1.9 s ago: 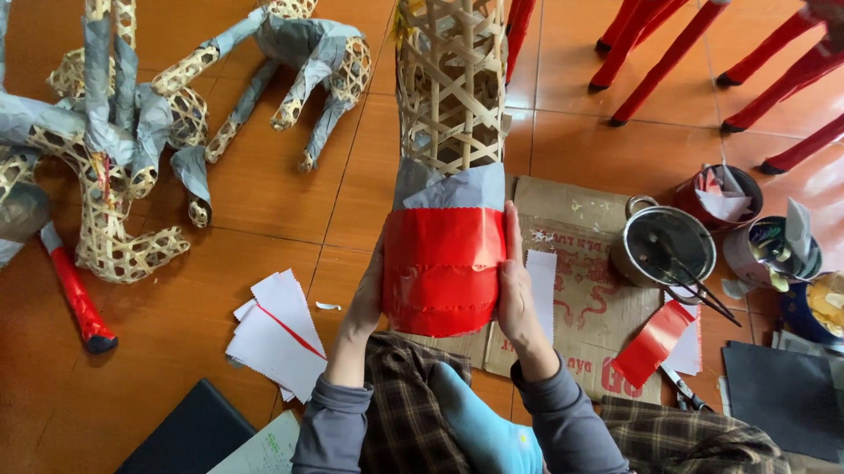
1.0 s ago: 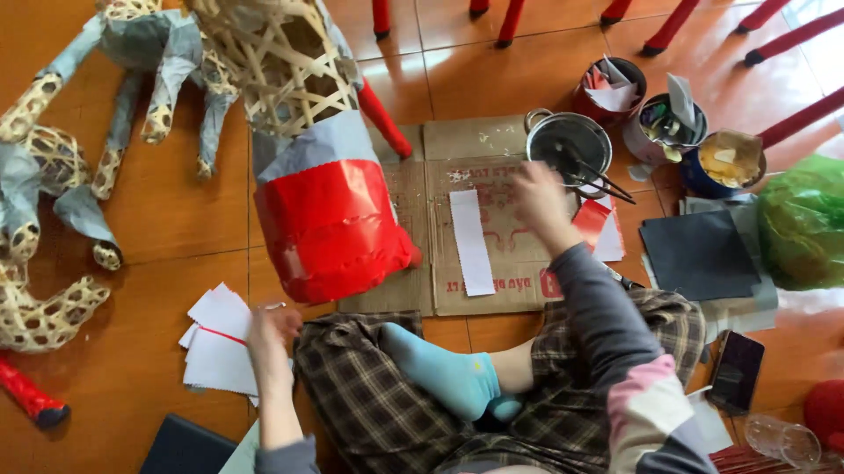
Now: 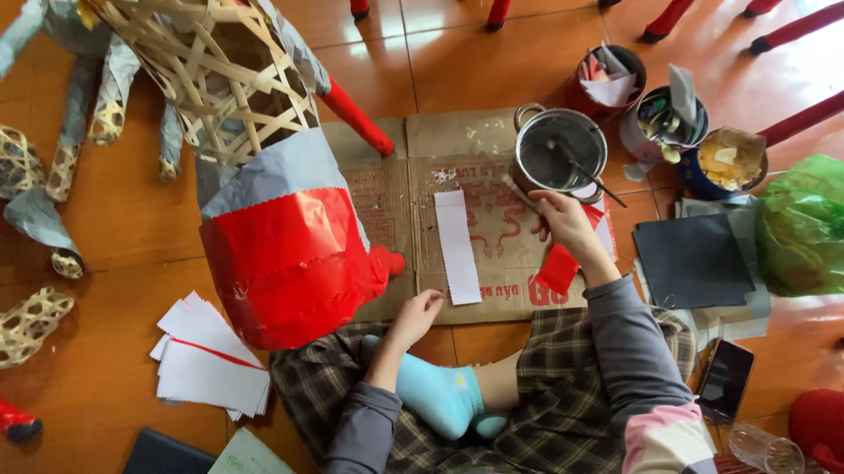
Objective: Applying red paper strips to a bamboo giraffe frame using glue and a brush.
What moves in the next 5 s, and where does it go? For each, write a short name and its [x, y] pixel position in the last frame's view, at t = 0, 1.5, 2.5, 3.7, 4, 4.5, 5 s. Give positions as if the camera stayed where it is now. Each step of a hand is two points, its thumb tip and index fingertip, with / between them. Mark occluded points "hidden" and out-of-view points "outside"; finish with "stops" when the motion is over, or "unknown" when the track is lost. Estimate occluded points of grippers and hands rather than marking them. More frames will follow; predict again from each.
red paper strip with white back: [458, 248] [457, 249] [455, 248] [464, 257] [451, 308] [266, 181] [276, 191]
thin glue brush: [530, 200] [488, 282] [488, 215] [579, 199] stops
left hand: [439, 300]/[441, 296] [438, 334]/[445, 291] [462, 331]/[458, 299] [426, 325]/[428, 320] [325, 444]/[325, 434] [88, 271]/[55, 238] [155, 263]/[154, 227]
right hand: [541, 201]/[530, 193] [523, 277]/[514, 276] [517, 235]/[501, 223] [476, 238]/[477, 223] [439, 270]/[433, 269] [325, 172]/[323, 139] [303, 213]/[284, 179]

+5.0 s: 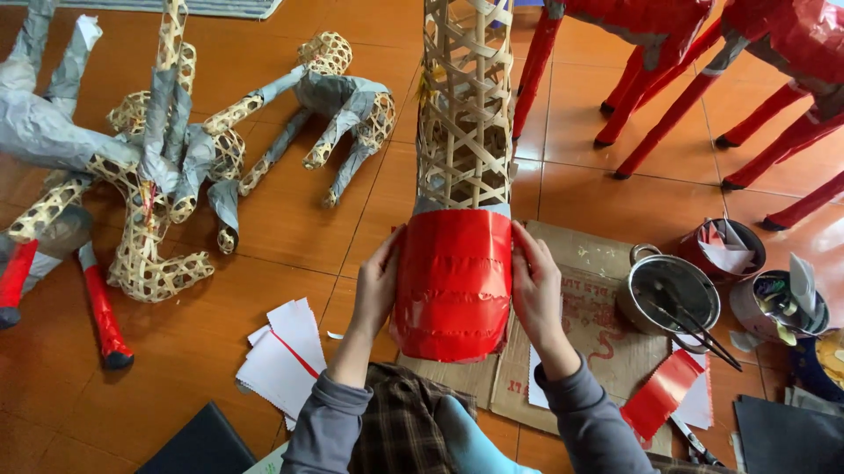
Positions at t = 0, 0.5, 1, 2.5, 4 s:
red paper strip with white back: [456, 234] [462, 231] [461, 224] [467, 233] [484, 222]
left hand: [400, 246]/[407, 223] [372, 238]/[394, 220] [379, 214]/[406, 201] [420, 268]/[426, 238] [400, 332]/[396, 318]
right hand: [518, 249]/[515, 221] [519, 247]/[509, 220] [522, 211]/[532, 166] [529, 257]/[518, 217] [487, 340]/[496, 347]

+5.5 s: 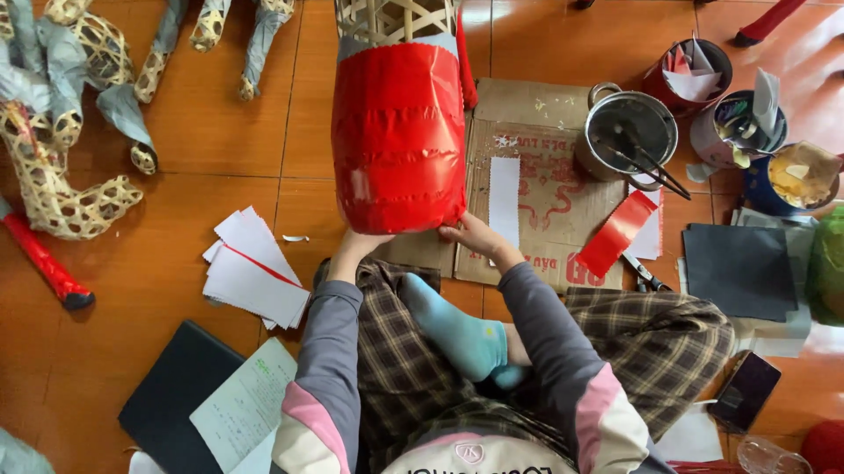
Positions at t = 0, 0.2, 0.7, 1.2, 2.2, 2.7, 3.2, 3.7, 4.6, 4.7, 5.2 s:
red paper strip with white back: [504, 208] [504, 208] [504, 208] [504, 208] [507, 212] [508, 213] [506, 214] [506, 215] [511, 193] [519, 181] [547, 180]
thin glue brush: [649, 171] [649, 171] [649, 171] [634, 155] [534, 174] [541, 252] [559, 213] [534, 182] [655, 139] stops
left hand: [396, 235]/[380, 219] [391, 260]/[380, 257] [501, 276]/[500, 272] [505, 272]/[505, 266] [499, 262]/[498, 246] [484, 265]/[497, 244] [500, 283]/[507, 260] [503, 286]/[506, 260] [522, 230]/[521, 225] [532, 209]/[531, 204] [585, 219]/[585, 215]
right hand: [434, 235]/[442, 218] [486, 250]/[490, 229] [586, 192]/[583, 168] [649, 194]/[651, 182] [560, 202]/[547, 193] [580, 248]/[566, 250] [592, 226]/[582, 223] [559, 213]/[547, 197] [648, 178]/[631, 169] [620, 178]/[609, 176] [567, 174]/[566, 164]

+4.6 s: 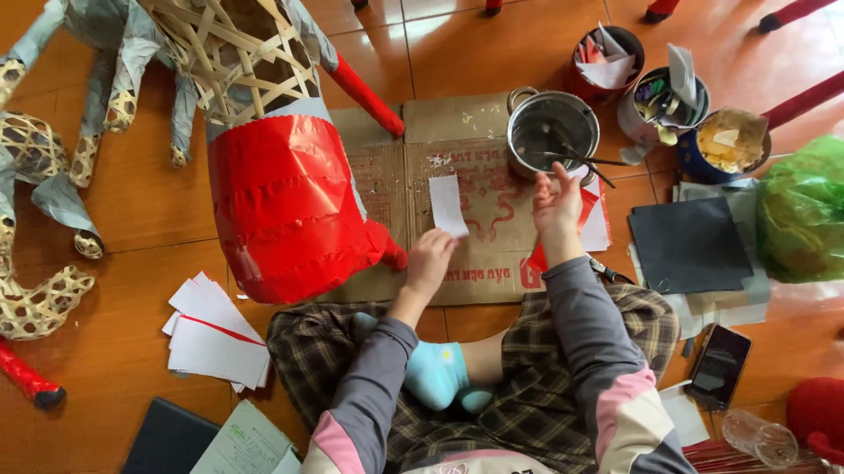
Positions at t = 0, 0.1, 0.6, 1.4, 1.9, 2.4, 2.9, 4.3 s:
red paper strip with white back: [447, 207] [449, 196] [460, 199] [359, 253] [230, 124] [256, 110] [253, 111] [267, 97]
left hand: [457, 245]/[454, 241] [456, 225]/[454, 221] [451, 249]/[448, 247] [283, 368]/[272, 360] [98, 149]/[112, 164] [178, 137]/[205, 155] [192, 131]/[226, 146] [144, 231]/[180, 202]
right hand: [564, 173]/[548, 166] [538, 178]/[530, 176] [479, 186]/[478, 176] [396, 221]/[396, 191] [305, 61]/[306, 25] [308, 89]/[317, 68] [279, 99]/[289, 79] [384, 155]/[394, 119]

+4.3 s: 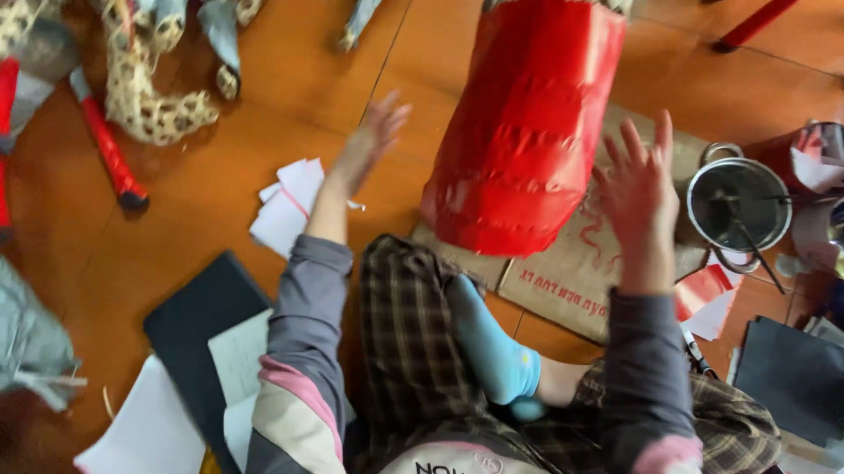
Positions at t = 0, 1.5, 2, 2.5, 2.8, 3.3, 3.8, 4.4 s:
stack of white-backed red paper strips: [280, 220] [305, 224] [363, 245] [523, 323] [515, 330] [518, 348] [515, 350] [524, 333]
left hand: [368, 111]/[393, 96] [322, 285]/[319, 269] [371, 336]/[370, 321] [507, 328]/[506, 296] [556, 302]/[541, 273] [574, 321]/[579, 291] [586, 331]/[590, 298] [589, 324]/[577, 286]
right hand: [643, 156]/[659, 122] [585, 325]/[575, 306] [525, 342]/[497, 335] [540, 360]/[550, 326] [538, 360]/[564, 315] [614, 324]/[608, 313] [630, 333]/[622, 330] [617, 334]/[630, 319]

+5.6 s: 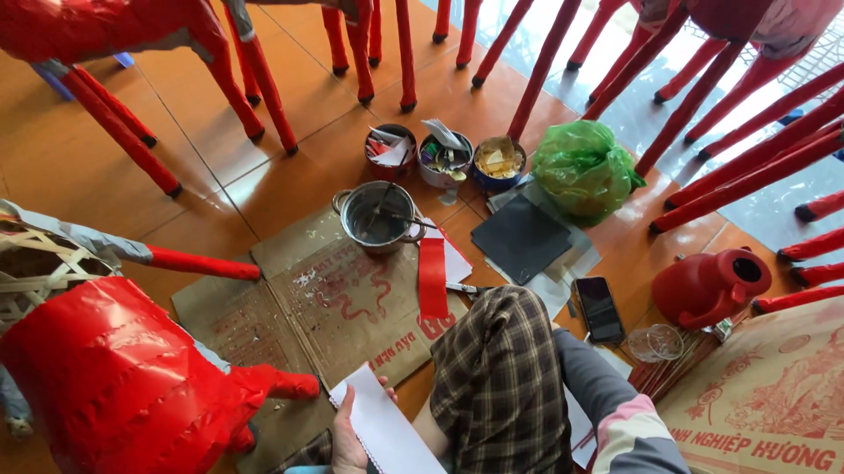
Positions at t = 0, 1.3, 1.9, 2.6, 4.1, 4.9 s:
stack of white-backed red paper strips: [385, 424] outside outside outside [347, 435] [313, 411]
black-handled pinking shears: hidden [432, 439] outside [425, 413] outside outside
left hand: [346, 382]/[371, 370] [308, 447]/[352, 407] outside outside/[388, 421] [357, 426]/[372, 426] [323, 423]/[287, 414]
right hand: [503, 292]/[499, 283] outside/[430, 442] outside [453, 467]/[411, 419] outside outside

